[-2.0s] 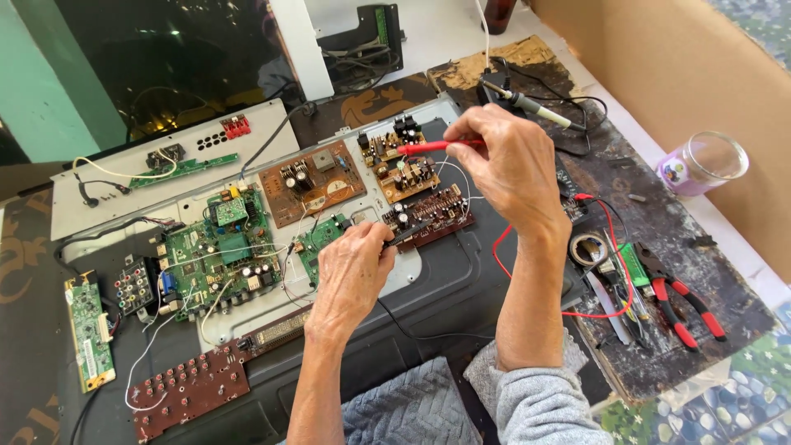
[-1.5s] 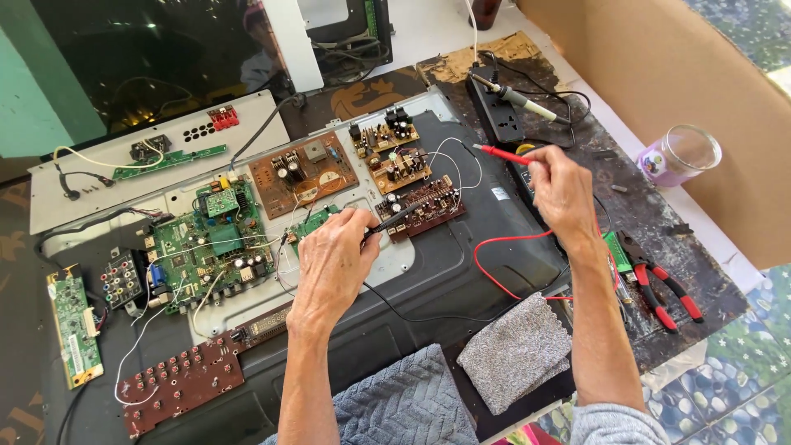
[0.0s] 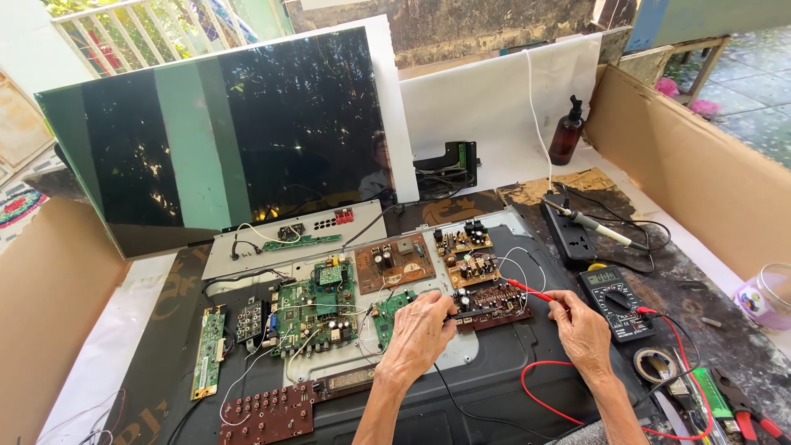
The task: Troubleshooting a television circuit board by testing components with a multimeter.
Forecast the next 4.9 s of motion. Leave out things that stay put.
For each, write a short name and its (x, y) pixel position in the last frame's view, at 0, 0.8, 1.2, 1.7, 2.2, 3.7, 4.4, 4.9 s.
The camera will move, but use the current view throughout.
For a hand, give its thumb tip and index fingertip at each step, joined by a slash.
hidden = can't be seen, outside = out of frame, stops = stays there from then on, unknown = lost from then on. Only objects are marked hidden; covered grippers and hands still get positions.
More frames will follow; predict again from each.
left hand: (448, 320)/(448, 318) (460, 324)/(455, 319) stops

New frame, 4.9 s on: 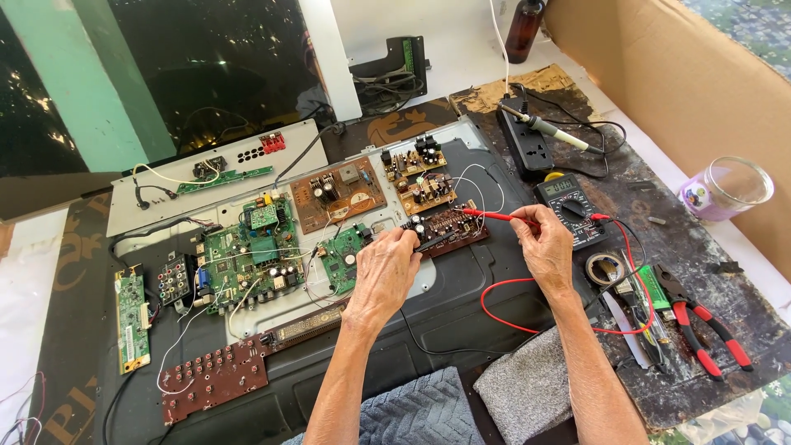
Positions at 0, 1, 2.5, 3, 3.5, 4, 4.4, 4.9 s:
black multimeter probe: (424, 246) (424, 247) (425, 246) (427, 246) (422, 215) (415, 217) (427, 241) (420, 240)
left hand: (415, 259)/(413, 252) (416, 262)/(414, 254) (416, 264)/(413, 256) (416, 262)/(412, 256) (406, 236)/(407, 231) (406, 234)/(405, 226) (417, 255)/(416, 248) (408, 252)/(409, 246)

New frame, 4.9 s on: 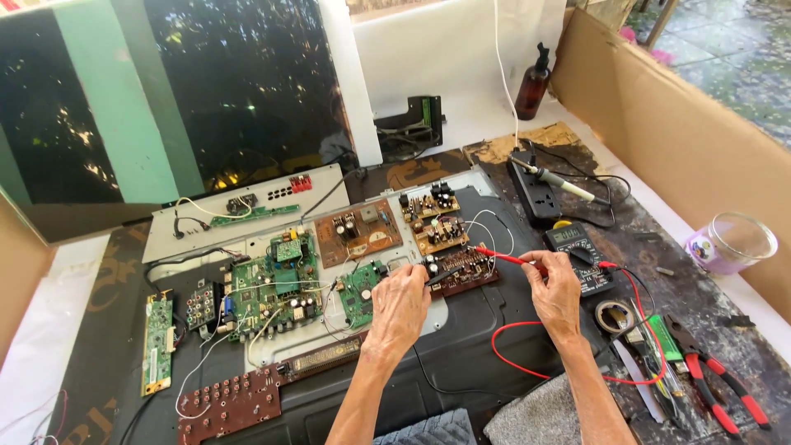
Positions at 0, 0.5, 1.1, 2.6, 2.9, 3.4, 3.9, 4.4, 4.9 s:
red multimeter probe: (509, 258) (510, 258) (510, 258) (531, 263) stops
right hand: (523, 263)/(521, 260) (524, 262)/(521, 260) (527, 261)/(525, 259) (551, 262)/(549, 262) stops

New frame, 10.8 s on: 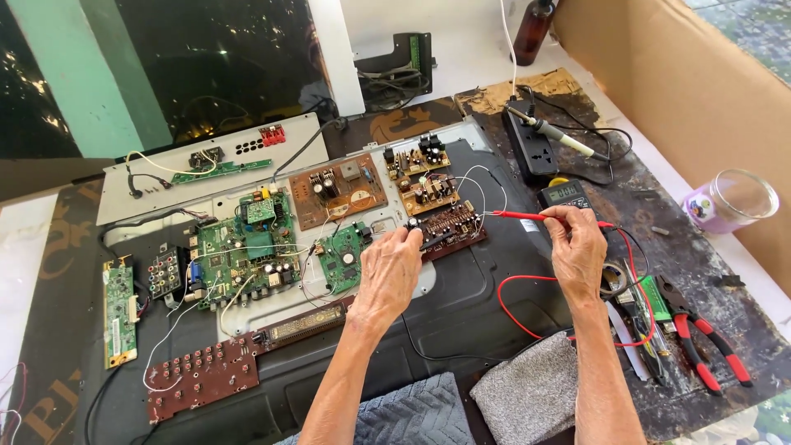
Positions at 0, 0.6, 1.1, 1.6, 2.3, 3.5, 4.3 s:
red multimeter probe: (529, 216) (534, 215) (534, 214) (524, 215) (505, 223) (549, 207) (495, 236)
left hand: (409, 257)/(416, 253) (412, 255)/(412, 250) (416, 251)/(410, 257) (414, 250)/(411, 258) (406, 247)/(408, 259) (404, 255)/(404, 250) (405, 253)/(397, 261)
right hand: (549, 215)/(545, 215) (554, 219)/(552, 214) (553, 219)/(550, 214) (544, 221)/(541, 215) (525, 229)/(521, 225) (569, 212)/(571, 211) (512, 239)/(509, 234)

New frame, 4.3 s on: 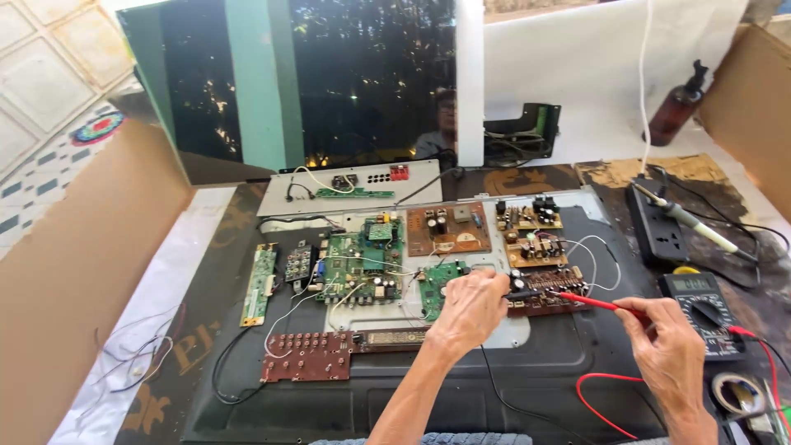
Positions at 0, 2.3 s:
left hand: (502, 296)/(493, 302) (520, 298)/(516, 288)

